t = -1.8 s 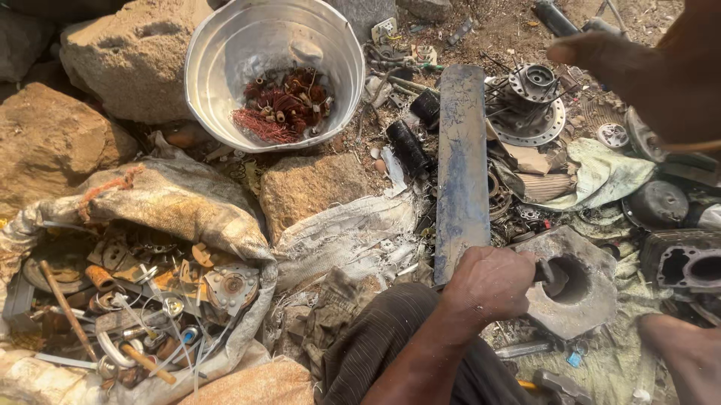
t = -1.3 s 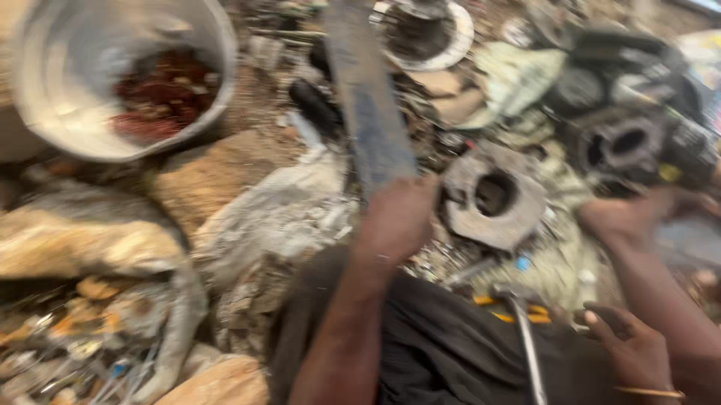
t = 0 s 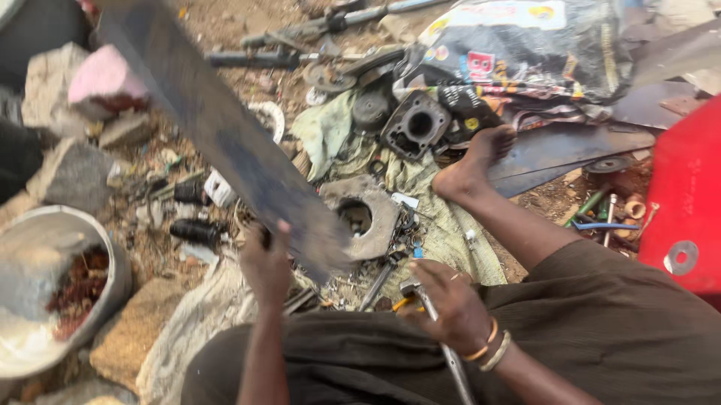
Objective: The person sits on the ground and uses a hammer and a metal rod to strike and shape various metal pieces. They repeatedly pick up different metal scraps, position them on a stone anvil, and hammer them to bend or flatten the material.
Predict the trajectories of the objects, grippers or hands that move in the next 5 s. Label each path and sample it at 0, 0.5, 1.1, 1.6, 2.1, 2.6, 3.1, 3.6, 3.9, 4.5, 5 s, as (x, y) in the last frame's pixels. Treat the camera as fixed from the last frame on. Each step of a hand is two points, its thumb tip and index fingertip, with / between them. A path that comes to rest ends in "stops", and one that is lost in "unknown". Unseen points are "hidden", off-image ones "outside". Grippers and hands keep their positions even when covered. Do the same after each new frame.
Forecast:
blue fan blade with tulip print: (220, 135) (341, 206) (281, 235) (534, 195) (566, 286) (528, 273) (368, 202) (369, 198) (521, 261) (244, 231) (231, 236)
blue fan blade mounting end piece: hidden hidden hidden hidden hidden hidden hidden hidden hidden (433, 282) (448, 273)
left hand: (285, 224)/(283, 229) (282, 241)/(306, 242) (395, 232)/(398, 246) (419, 232)/(431, 246) (479, 326)/(469, 257) (466, 310)/(463, 273) (347, 214)/(362, 218) (377, 229)/(380, 237) (451, 284)/(450, 261) (220, 216)/(204, 220) (418, 274)/(420, 261)
right hand: (402, 315)/(411, 268) (447, 266)/(442, 271) (423, 294)/(424, 294) (485, 258)/(472, 259) (514, 140)/(515, 147) (512, 129)/(516, 132) (468, 299)/(460, 277) (454, 297)/(447, 277) (464, 278)/(461, 258) (439, 291)/(437, 274) (449, 283)/(457, 267)

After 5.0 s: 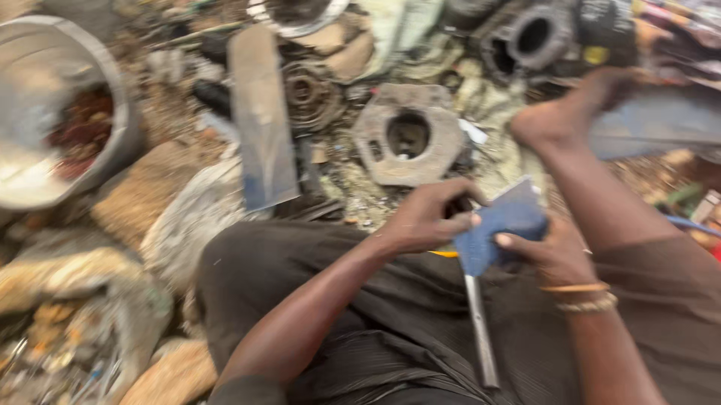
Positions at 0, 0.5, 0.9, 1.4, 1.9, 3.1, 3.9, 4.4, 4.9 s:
blue fan blade mounting end piece: (501, 227) (458, 236) (462, 220) (495, 221) (497, 219) (472, 237) (504, 245) (503, 255) (565, 235)
left hand: (470, 221)/(475, 206) (415, 193)/(452, 205) (442, 171)/(443, 191) (467, 202)/(479, 205) (482, 208)/(478, 189) (481, 196)/(471, 203) (526, 261)/(538, 200) (515, 239)/(536, 203) (561, 271)/(563, 230)
right hand: (497, 238)/(505, 222) (451, 249)/(466, 225) (455, 236)/(472, 235) (503, 239)/(483, 216) (484, 234)/(486, 224) (496, 222)/(487, 227) (504, 260)/(499, 253) (498, 247)/(491, 238) (556, 278)/(553, 249)

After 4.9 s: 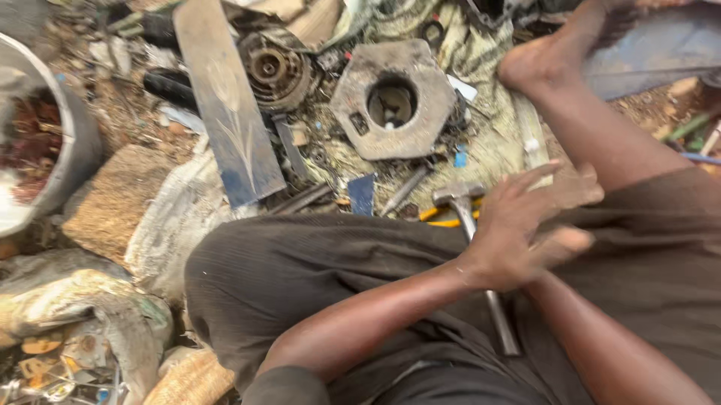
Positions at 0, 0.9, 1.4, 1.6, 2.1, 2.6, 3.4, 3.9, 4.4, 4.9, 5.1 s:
blue fan blade with tulip print: (653, 51) (653, 51) (653, 51) (653, 51) (653, 51) (653, 51) (681, 53) outside outside outside outside
blue fan blade mounting end piece: (572, 189) (555, 194) (444, 191) (409, 190) hidden hidden hidden hidden hidden hidden hidden
left hand: (575, 231)/(572, 185) (539, 204)/(537, 177) (539, 236)/(543, 223) (547, 239)/(538, 218) (378, 159)/(379, 160) (370, 188)/(357, 181) (383, 195)/(370, 184) (386, 183)/(375, 180) (409, 179)/(395, 168) (402, 162)/(385, 154) (389, 128)/(374, 130)
right hand: (563, 233)/(558, 203) (568, 165)/(536, 168) (494, 168)/(497, 167) (394, 186)/(398, 175) (486, 206)/(479, 197) (526, 199)/(527, 182) (571, 109)/(570, 68) (561, 43)/outside (537, 22)/outside (540, 8)/outside (523, 18)/outside

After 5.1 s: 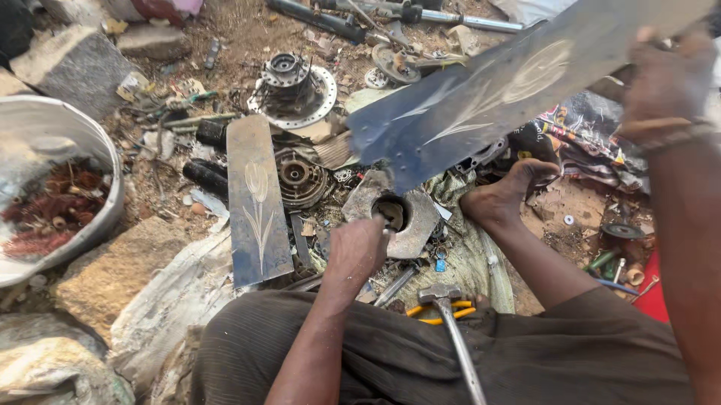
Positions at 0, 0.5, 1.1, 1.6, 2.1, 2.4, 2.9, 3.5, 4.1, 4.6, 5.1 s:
blue fan blade with tulip print: (518, 88) (417, 145) (269, 208) (486, 173) (568, 194) (587, 213) (431, 210) (210, 107) (258, 195) stops
blue fan blade with tulip print: (451, 99) (525, 117) stops
blue fan blade mounting end piece: hidden hidden hidden hidden hidden hidden (470, 265) (472, 252) (453, 256) (446, 285) (472, 262)
left hand: (390, 232)/(377, 233) (408, 210)/(408, 211) (341, 234)/(403, 233) (417, 193)/(416, 227) (446, 228)/(427, 190) (483, 280)/(476, 215) (414, 211)/(423, 204) (223, 177)/(209, 180) (413, 227)/(440, 236) (398, 244)/(435, 260) (423, 192)/(453, 226)
right hand: (485, 172)/(526, 152) (477, 181)/(498, 164) (449, 270)/(441, 268) (419, 290)/(418, 287) (437, 289)/(436, 284) (443, 285)/(450, 267) (489, 264)/(468, 242) (484, 253)/(478, 248) (464, 268)/(451, 247) (446, 297)/(436, 270) (464, 279)/(478, 273)

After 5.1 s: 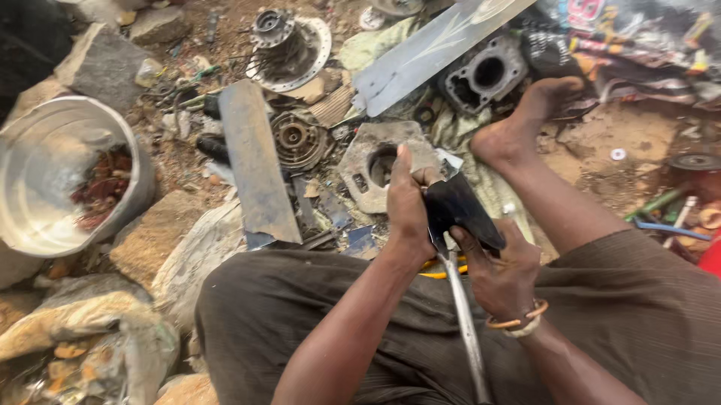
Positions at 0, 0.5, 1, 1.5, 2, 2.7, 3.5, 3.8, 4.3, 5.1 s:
blue fan blade mounting end piece: (460, 214) (482, 214) (484, 192) (477, 194) (482, 208) (480, 204) (460, 203) (448, 213) (467, 204) (450, 244)
left hand: (398, 142)/(434, 177) (465, 223)/(451, 191) (464, 233)/(443, 194) (419, 195)/(421, 179) (448, 229)/(440, 198) (433, 212)/(435, 212) (407, 209)/(404, 218) (399, 223)/(390, 236) (378, 212)/(358, 229) (427, 201)/(417, 232)
right hand: (454, 232)/(472, 225) (499, 213)/(474, 208) (475, 217)/(467, 218) (474, 225)/(467, 210) (461, 234)/(466, 247) (467, 232)/(465, 229) (455, 222)/(451, 210) (455, 233)/(453, 218) (478, 218)/(481, 202) (473, 217)/(461, 250)

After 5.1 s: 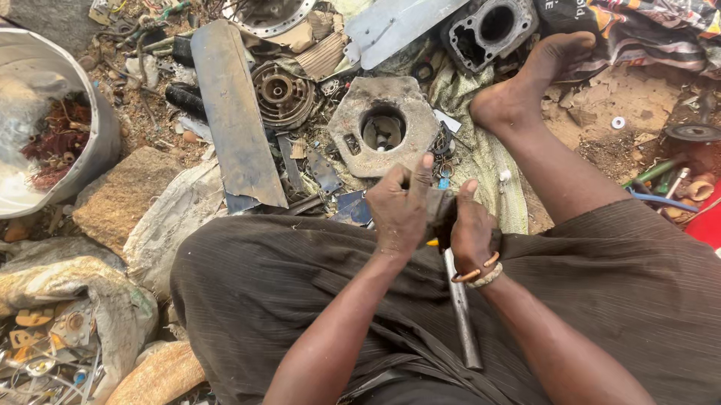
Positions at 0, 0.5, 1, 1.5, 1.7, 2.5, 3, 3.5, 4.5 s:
blue fan blade with tulip print: (406, 25) (406, 25) (406, 25) (406, 25) (406, 25) (406, 25) (406, 25) (406, 25) (468, 88)
blue fan blade mounting end piece: (444, 210) (457, 231) (472, 225) (453, 205) (460, 189) (500, 178) (420, 186) hidden hidden
left hand: (424, 163)/(411, 197) (455, 166)/(471, 167) (451, 145)/(478, 134) (420, 129)/(470, 129) (457, 170)/(484, 160) (399, 212)/(399, 199) (419, 175)/(417, 177) (309, 133)/(295, 129) (470, 238)/(454, 220)
right hand: (468, 183)/(452, 217) (474, 206)/(460, 204) (490, 196)/(470, 195) (478, 174)/(467, 174) (490, 161)/(466, 179) (532, 148)/(504, 167) (419, 189)/(424, 168) (448, 181)/(449, 172) (450, 171)/(444, 163)

